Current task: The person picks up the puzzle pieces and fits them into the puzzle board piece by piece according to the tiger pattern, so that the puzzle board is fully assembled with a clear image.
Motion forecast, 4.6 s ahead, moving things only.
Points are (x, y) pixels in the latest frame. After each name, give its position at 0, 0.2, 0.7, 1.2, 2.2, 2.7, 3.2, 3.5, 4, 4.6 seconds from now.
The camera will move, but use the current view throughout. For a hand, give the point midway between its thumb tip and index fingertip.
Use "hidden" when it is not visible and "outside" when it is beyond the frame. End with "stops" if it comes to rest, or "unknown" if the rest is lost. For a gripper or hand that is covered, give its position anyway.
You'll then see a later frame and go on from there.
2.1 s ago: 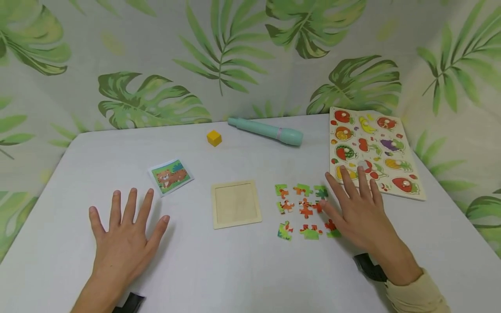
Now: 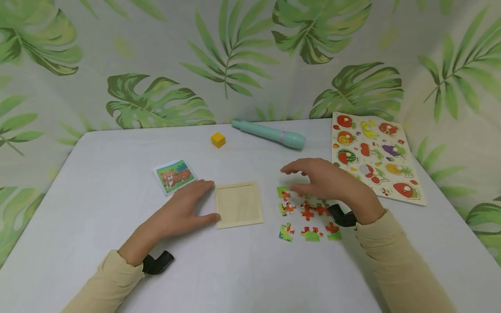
square wooden puzzle board: (239, 204) (240, 205) (246, 209) (248, 209) stops
green and orange corner jigsaw piece: (283, 192) (283, 192) (283, 192) (283, 192) (283, 192) (281, 189) (275, 186) (269, 185) (261, 184) (248, 190)
left hand: (219, 199) (224, 205) (230, 211) unknown
right hand: (290, 181) (287, 181) (286, 189) (287, 192) (287, 192) (285, 190) (280, 187) (274, 184) (264, 184) (251, 190)

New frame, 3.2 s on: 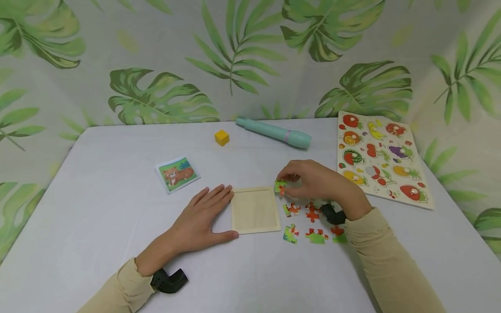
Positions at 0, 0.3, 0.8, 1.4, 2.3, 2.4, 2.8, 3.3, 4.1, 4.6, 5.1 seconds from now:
green and orange corner jigsaw piece: (280, 187) (274, 185) (266, 184) (252, 190) (240, 198) stops
right hand: (285, 187) (279, 184) (269, 184) (255, 190) (246, 196) (245, 197) (245, 197) (244, 198) (248, 197) (251, 197) (263, 195)

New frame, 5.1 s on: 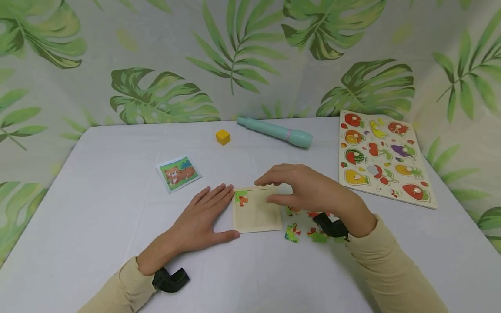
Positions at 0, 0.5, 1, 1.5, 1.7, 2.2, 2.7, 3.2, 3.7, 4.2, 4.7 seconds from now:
right hand: (265, 194) (279, 188) (292, 182) (305, 180) (307, 182) (310, 190) stops

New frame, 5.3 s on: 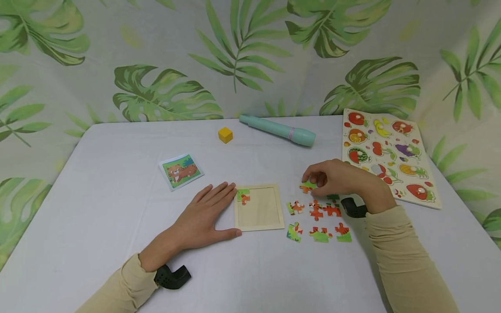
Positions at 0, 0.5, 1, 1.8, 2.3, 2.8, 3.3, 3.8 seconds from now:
green and orange edge jigsaw piece: (308, 186) (307, 184) (304, 183) (294, 181) (286, 182) (278, 182) (270, 184) (263, 190)
right hand: (311, 189) (310, 187) (307, 185) (297, 182) (288, 182) (280, 183) (272, 185) (267, 190)

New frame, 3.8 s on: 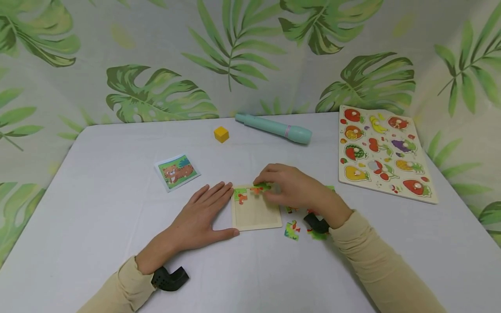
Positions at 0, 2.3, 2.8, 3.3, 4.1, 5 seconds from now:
right hand: (264, 189) (255, 196) (255, 196) (255, 196) (255, 197) (260, 197)

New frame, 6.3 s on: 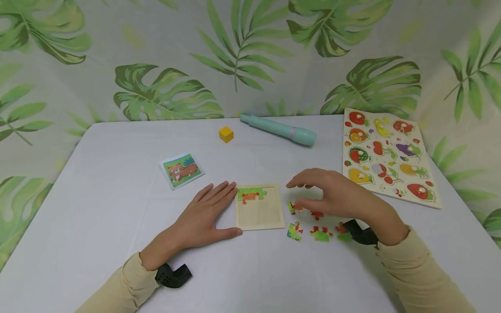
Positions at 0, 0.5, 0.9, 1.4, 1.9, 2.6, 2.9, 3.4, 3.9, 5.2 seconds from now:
right hand: (296, 197) (306, 193) (317, 189) (324, 188) (330, 191) (333, 193) (332, 193) (331, 192) (328, 191) (326, 191)

